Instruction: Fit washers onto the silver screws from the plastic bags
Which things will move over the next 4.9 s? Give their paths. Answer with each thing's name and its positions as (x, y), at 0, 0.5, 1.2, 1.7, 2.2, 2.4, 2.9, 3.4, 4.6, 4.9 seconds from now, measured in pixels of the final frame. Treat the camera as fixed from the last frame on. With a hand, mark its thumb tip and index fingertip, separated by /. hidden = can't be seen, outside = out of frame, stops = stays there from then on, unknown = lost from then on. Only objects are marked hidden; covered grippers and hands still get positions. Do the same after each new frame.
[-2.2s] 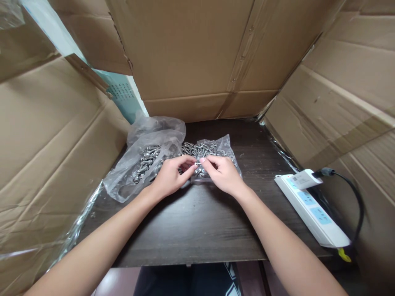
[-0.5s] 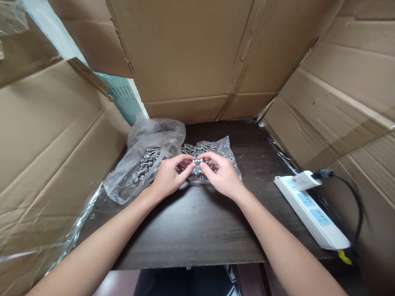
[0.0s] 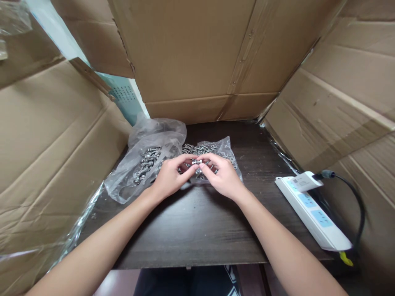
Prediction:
right hand: (201, 164)/(196, 163) (201, 164)/(197, 162) (202, 163)/(197, 165) (209, 166)/(199, 157) (211, 167)/(201, 156) (210, 166)/(200, 157) (211, 166)/(201, 156) (208, 167)/(199, 159) (202, 163)/(199, 162) (202, 162)/(199, 161)

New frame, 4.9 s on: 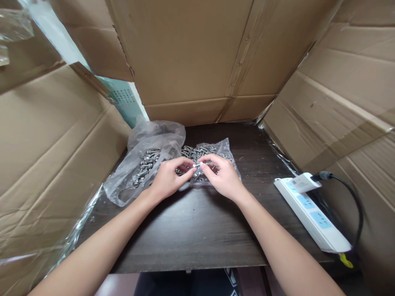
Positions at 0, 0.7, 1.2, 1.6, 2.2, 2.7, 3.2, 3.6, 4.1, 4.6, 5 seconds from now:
right hand: (201, 164)/(198, 164) (202, 165)/(200, 167) (203, 164)/(202, 169) (202, 163)/(204, 173) (200, 166)/(201, 171) (201, 168)/(198, 166) (202, 166)/(199, 164) (203, 164)/(202, 166) stops

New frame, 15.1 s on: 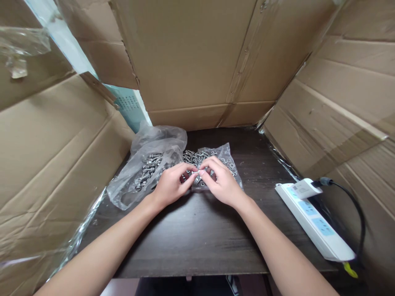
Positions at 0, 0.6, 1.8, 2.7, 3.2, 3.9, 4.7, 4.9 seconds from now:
right hand: (201, 171)/(200, 174) (202, 169)/(202, 178) (202, 173)/(201, 172) (200, 172)/(199, 165) (203, 168)/(199, 165) (204, 167)/(201, 165) (203, 169)/(199, 163) (203, 176)/(199, 157)

